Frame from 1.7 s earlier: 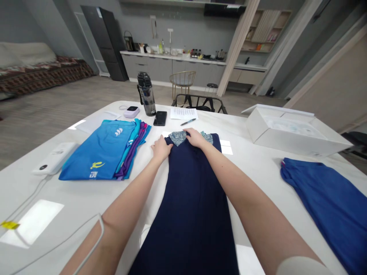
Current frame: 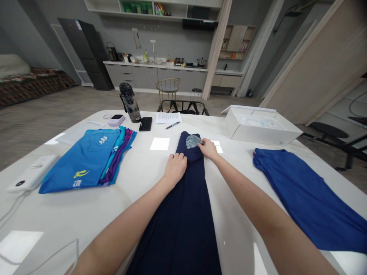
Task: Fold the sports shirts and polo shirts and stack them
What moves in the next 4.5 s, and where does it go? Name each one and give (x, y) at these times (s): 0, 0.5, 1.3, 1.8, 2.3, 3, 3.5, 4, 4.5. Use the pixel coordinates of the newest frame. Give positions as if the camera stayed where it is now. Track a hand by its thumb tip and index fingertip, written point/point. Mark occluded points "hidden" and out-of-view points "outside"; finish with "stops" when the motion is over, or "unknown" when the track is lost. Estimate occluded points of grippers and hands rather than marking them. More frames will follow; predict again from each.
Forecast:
navy polo shirt with patterned collar: (186, 195) (187, 197) (186, 203) (186, 207) (186, 212) (189, 211) (192, 210) (194, 202) (192, 203)
left hand: (185, 162)/(186, 161) (188, 167)/(190, 164) (187, 174)/(187, 163) (168, 221)/(167, 213) (150, 251)/(152, 248) outside outside (199, 215)/(192, 192) (190, 183)/(186, 177)
right hand: (198, 144)/(199, 145) (197, 142)/(198, 138) (194, 181)/(194, 170) (194, 183)/(193, 178) (170, 213)/(167, 210) (195, 219)/(189, 219) (201, 222)/(194, 223) (201, 161)/(202, 158) (195, 144)/(197, 145)

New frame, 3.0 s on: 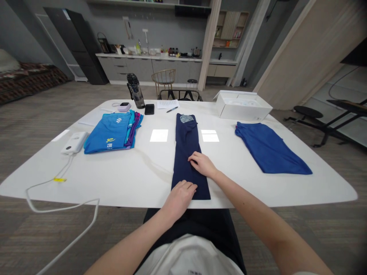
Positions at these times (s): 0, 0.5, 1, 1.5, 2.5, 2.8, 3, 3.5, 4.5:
left hand: (195, 190)/(197, 188) (198, 182)/(202, 180) (194, 159)/(189, 148) (188, 142)/(185, 139) (187, 133)/(189, 127) (190, 134)/(188, 128) (190, 134)/(188, 129) (190, 134)/(188, 129) (170, 174)/(185, 173)
right hand: (192, 160)/(188, 161) (196, 162)/(191, 163) (196, 130)/(197, 129) (191, 121)/(193, 122) (191, 116)/(191, 116) (194, 118)/(192, 113) (188, 126)/(186, 123) (194, 143)/(193, 137) (209, 169)/(203, 170)

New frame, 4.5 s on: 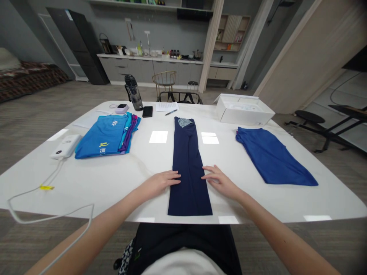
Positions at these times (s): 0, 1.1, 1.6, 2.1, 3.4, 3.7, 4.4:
navy polo shirt with patterned collar: (188, 160) (188, 144) (187, 139) (186, 134) (186, 137) stops
left hand: (166, 183)/(182, 183) (183, 138)/(179, 140) (181, 124)/(180, 124) unknown
right hand: (208, 179)/(201, 179) (195, 138)/(199, 143) (197, 128)/(200, 130) (192, 115)/(194, 117) (188, 138)/(189, 131) (191, 153)/(190, 145) (198, 155)/(196, 151)

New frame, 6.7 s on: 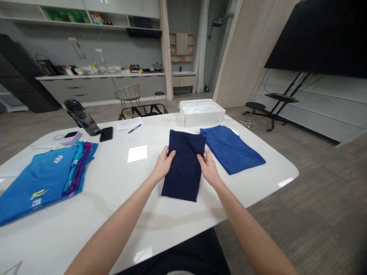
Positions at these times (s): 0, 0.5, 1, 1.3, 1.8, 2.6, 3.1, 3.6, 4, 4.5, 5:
navy polo shirt with patterned collar: (185, 163) (242, 137) (227, 147) stops
blue Yantai marathon T-shirt: (40, 182) (40, 182) (40, 182) (40, 182) (40, 182) (31, 184) (28, 177) (157, 163) (168, 174) (161, 179) (160, 176)
left hand: (175, 150)/(176, 148) (226, 131)/(224, 130) (217, 143)/(215, 137) (212, 143)/(213, 142) (146, 150)/(148, 147) (42, 168)/(44, 168) (71, 152)/(76, 153) (172, 172)/(173, 173) (160, 151)/(154, 146) (159, 142)/(156, 138) (153, 150)/(153, 145)
right hand: (199, 155)/(198, 151) (244, 123)/(243, 121) (233, 140)/(236, 136) (222, 139)/(221, 140) (156, 158)/(156, 161) (87, 181)/(87, 183) (111, 167)/(113, 167) (169, 153)/(169, 155) (167, 174)/(165, 165) (160, 189)/(159, 185) (161, 151)/(167, 151)

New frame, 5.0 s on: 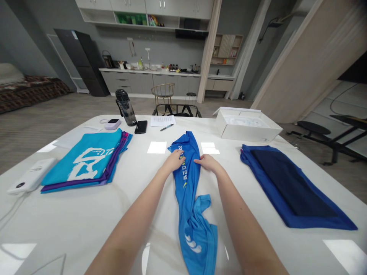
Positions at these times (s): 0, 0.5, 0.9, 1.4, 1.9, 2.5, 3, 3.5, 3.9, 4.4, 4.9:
blue Yantai marathon T-shirt: (188, 191) (182, 184) (183, 185) (182, 184) (180, 182) (174, 182) (171, 182) (173, 178) (180, 173) (181, 171) (184, 171)
left hand: (184, 158)/(185, 152) (193, 155)/(188, 148) (187, 150)/(190, 151) (185, 154)/(185, 146) (165, 140)/(166, 141) (162, 150)/(167, 146) (165, 163)/(163, 149) (166, 164)/(161, 148) (166, 165)/(157, 154) (166, 154)/(155, 146) (166, 148)/(158, 143)
right hand: (194, 161)/(200, 164) (193, 157)/(190, 152) (194, 154)/(194, 156) (191, 155)/(188, 151) (184, 159)/(185, 154) (178, 161)/(181, 158) (170, 154)/(174, 154) (209, 143)/(210, 143) (223, 151)/(223, 147) (202, 146)/(204, 144) (200, 145)/(205, 142)

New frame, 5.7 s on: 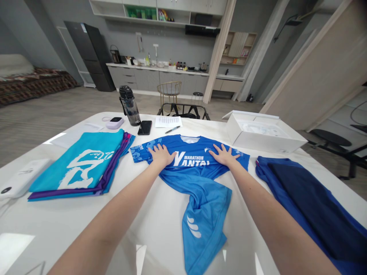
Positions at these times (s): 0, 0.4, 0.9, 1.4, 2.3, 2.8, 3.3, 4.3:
blue Yantai marathon T-shirt: (196, 182) (197, 182) (197, 181) (196, 182) (197, 180) (196, 181) (195, 179) (193, 198)
left hand: (175, 150)/(165, 143) (185, 143)/(183, 138) (186, 139)/(186, 137) (185, 142)/(185, 138) (184, 147)/(178, 140) (183, 147)/(177, 141) (192, 158)/(194, 156) (175, 260)/(189, 261)
right hand: (210, 148)/(214, 144) (195, 143)/(196, 139) (194, 140)/(196, 137) (193, 142)/(195, 136) (194, 140)/(197, 134) (194, 153)/(195, 146) (202, 185)/(204, 175) (210, 252)/(204, 242)

